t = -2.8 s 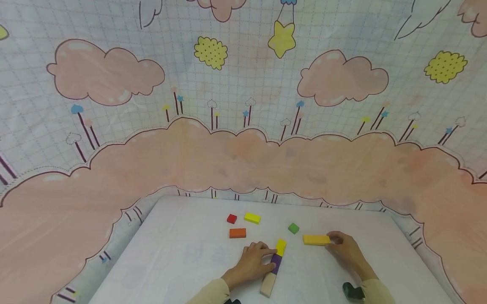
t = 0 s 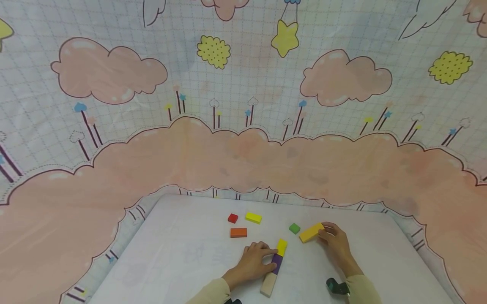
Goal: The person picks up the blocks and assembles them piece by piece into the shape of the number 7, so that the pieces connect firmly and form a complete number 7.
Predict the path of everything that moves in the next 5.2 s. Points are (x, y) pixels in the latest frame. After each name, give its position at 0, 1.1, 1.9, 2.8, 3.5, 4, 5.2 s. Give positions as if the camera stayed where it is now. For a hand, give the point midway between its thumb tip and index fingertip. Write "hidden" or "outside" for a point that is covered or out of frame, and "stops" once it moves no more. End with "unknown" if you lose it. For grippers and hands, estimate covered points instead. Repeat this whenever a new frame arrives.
long orange-yellow block: (312, 232) (304, 228) (298, 228) (293, 229) stops
right hand: (316, 227) (307, 223) (301, 223) (296, 222) (292, 221) stops

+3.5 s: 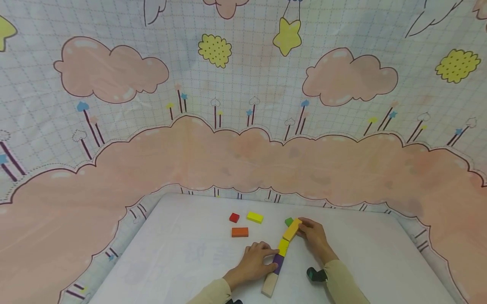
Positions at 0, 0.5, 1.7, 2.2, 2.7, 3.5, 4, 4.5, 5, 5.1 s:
right hand: (294, 222) (293, 222) (294, 224) (292, 224) (289, 226) stops

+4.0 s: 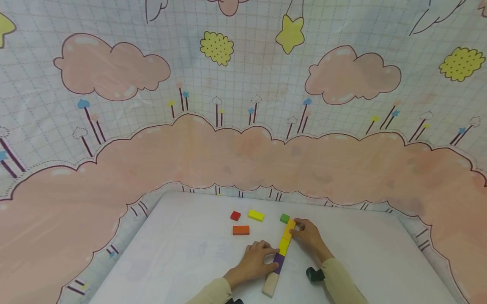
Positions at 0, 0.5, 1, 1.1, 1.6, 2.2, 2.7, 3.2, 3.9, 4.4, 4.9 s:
left hand: (275, 258) (275, 259) (274, 259) (274, 259) (275, 252) (279, 243) stops

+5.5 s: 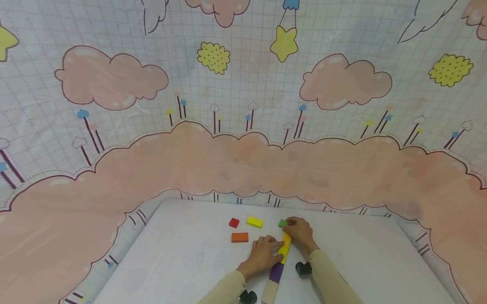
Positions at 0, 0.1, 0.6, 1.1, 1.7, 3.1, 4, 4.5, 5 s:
small green cube: (283, 224) (283, 224) (286, 219) (292, 218) (294, 222) stops
right hand: (281, 225) (281, 225) (283, 220) (288, 219) (291, 221) (289, 222) (289, 225) stops

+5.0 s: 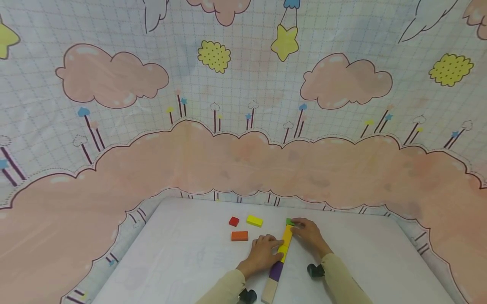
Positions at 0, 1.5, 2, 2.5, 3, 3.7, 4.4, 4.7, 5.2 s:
bright yellow rectangular block: (255, 221) (255, 221) (255, 221) (255, 221) (255, 220) (255, 222) (254, 221) (255, 220) (264, 216)
left hand: (279, 248) (265, 234) (251, 222) (244, 217) (245, 220) (245, 222) (244, 221) (245, 219) (253, 216)

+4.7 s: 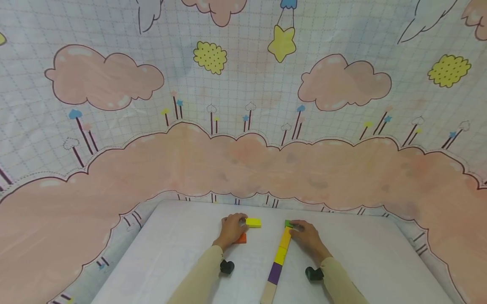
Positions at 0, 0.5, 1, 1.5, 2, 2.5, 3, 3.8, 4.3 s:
bright yellow rectangular block: (253, 223) (262, 220) (266, 221) (269, 219) (272, 222) (276, 223) stops
left hand: (243, 222) (251, 220) (256, 220) (259, 219) (262, 221) (265, 222) stops

